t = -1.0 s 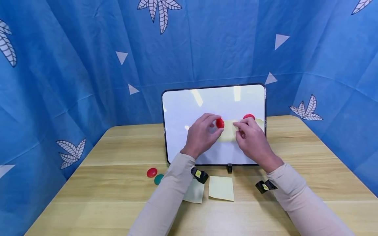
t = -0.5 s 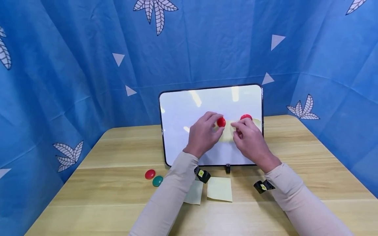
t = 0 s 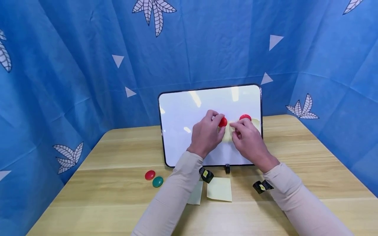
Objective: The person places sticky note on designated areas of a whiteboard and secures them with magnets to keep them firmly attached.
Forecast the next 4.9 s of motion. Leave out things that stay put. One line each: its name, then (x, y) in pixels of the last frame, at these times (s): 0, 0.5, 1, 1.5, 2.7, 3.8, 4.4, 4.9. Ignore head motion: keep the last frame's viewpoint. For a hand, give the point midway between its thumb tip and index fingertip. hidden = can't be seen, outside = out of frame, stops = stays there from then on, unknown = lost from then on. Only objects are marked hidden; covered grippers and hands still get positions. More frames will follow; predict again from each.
left hand: (223, 123) (222, 121) (223, 121) (214, 128) (195, 153) (173, 164) (163, 165) (156, 170)
right hand: (229, 131) (229, 131) (229, 132) (232, 131) (222, 149) (217, 173) (221, 180) (222, 182)

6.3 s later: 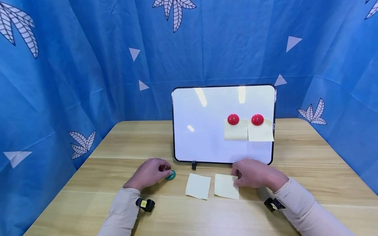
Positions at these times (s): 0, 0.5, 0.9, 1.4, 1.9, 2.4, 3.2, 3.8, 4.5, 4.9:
green round magnet: (170, 175) (171, 174) (171, 174) (172, 175) (172, 174) (173, 173) (172, 171) (172, 168) (172, 164) (173, 164)
pale yellow sticky note: (227, 186) (227, 186) (227, 185) (227, 179) (227, 175) (225, 169) (225, 167) (225, 161) (224, 159) (223, 157)
right hand: (233, 183) (234, 181) (233, 177) (233, 171) (230, 167) (228, 163) (226, 162) (227, 158) stops

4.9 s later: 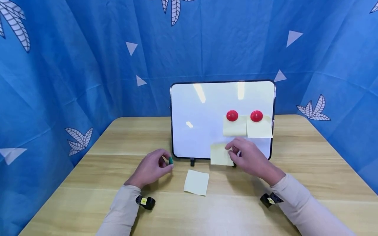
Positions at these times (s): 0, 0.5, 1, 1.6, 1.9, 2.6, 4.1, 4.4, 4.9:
green round magnet: (171, 161) (171, 159) (172, 157) (172, 157) (173, 154) (179, 142) (196, 129) (199, 127) (205, 121)
pale yellow sticky note: (222, 155) (223, 146) (218, 139) (213, 132) (211, 130) stops
left hand: (169, 164) (169, 163) (170, 160) (171, 158) (172, 156) (178, 144) (196, 131) (198, 129) (205, 122)
right hand: (226, 153) (227, 143) (222, 136) (218, 129) (216, 128) stops

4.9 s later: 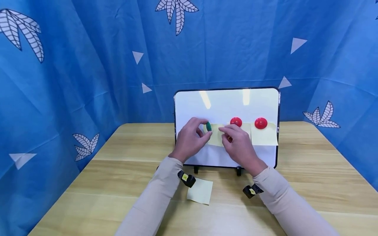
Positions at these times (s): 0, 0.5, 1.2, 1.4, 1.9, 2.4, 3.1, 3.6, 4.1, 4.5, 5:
green round magnet: (209, 127) (210, 124) (213, 122) stops
left hand: (208, 128) (209, 125) (213, 123) (214, 123) (215, 122) (215, 122) (211, 124) (199, 141) (186, 151) (177, 153) (167, 154)
right hand: (218, 134) (218, 134) (219, 133) (219, 133) (219, 134) (220, 134) (220, 133) (222, 134) (223, 133) (218, 138) (211, 146)

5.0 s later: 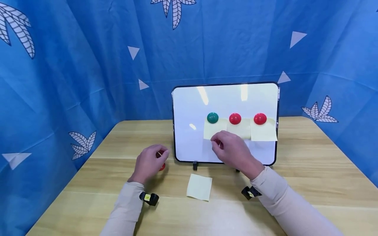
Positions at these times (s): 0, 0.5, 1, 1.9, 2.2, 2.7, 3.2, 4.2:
left hand: (166, 152) (164, 157) (161, 161) (159, 164) stops
right hand: (210, 143) (206, 157) (203, 169) (206, 182) stops

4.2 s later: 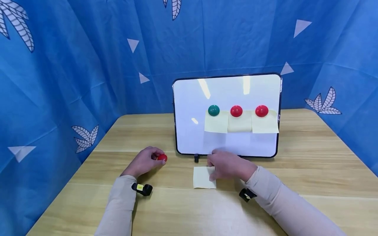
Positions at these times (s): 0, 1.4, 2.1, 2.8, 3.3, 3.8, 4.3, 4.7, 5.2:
red round magnet: (162, 158) (162, 155) (164, 153) (165, 148) (167, 146) (165, 144) (165, 141) (165, 137) (166, 132)
pale yellow sticky note: (204, 178) (201, 173) (200, 163) (201, 150) (196, 141) (193, 134) (192, 129) (192, 128) (192, 125)
left hand: (162, 159) (162, 156) (164, 154) (164, 150) (166, 147) (164, 145) (164, 142) (164, 138) (165, 133)
right hand: (208, 175) (202, 164) (201, 160) (204, 148) (199, 139) (195, 132) (194, 127) stops

